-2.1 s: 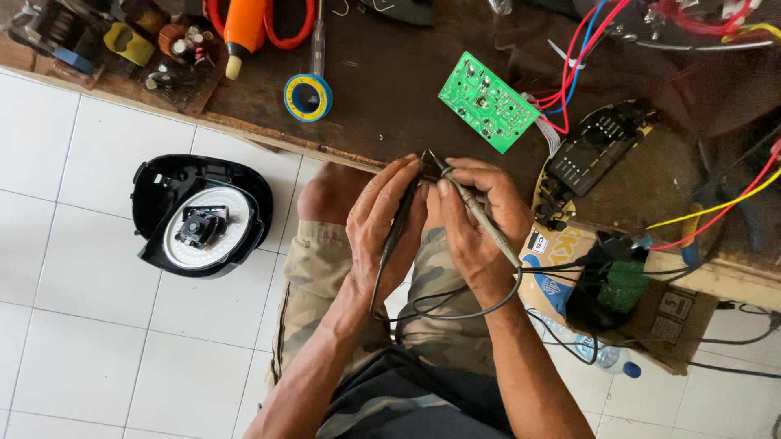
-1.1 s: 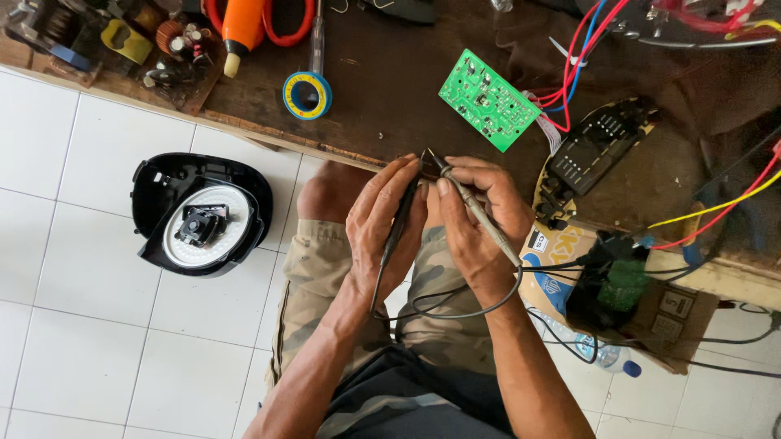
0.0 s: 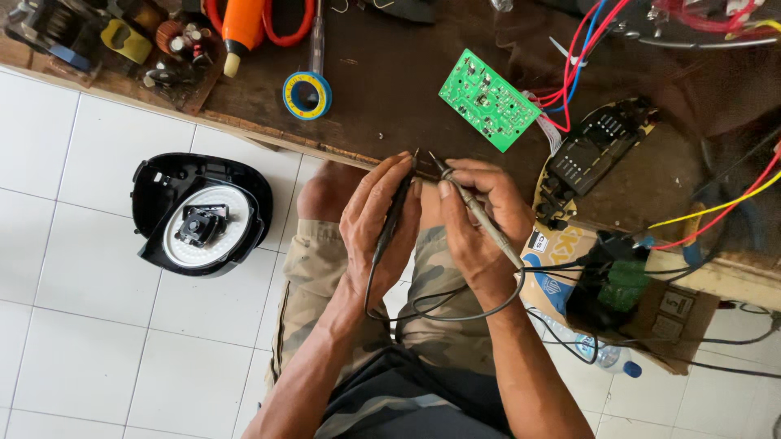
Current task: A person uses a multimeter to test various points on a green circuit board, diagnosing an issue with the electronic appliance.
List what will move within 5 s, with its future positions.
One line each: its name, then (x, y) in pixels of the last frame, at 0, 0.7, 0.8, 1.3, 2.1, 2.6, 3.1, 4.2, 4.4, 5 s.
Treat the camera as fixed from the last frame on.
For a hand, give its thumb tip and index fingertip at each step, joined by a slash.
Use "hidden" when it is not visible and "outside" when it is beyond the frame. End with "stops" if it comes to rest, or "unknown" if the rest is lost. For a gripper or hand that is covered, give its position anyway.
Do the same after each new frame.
black multimeter probe: (394, 212) (393, 210) (394, 210) (398, 211) (402, 214) (403, 214) (402, 213) (415, 207) (405, 212) (406, 212)
left hand: (417, 190)/(412, 169) (414, 187)/(410, 168) (416, 186)/(412, 168) (422, 188)/(418, 168) (428, 192)/(423, 170) (428, 192)/(426, 171) (428, 193)/(425, 170) (437, 195)/(435, 171) (427, 193)/(426, 173) (422, 188)/(423, 175)
right hand: (446, 186)/(452, 183) (449, 185)/(456, 184) (447, 186)/(455, 185) (455, 184)/(461, 183) (451, 183)/(457, 180) (452, 182)/(458, 181) (452, 181)/(457, 179) (466, 182)/(468, 180) stops

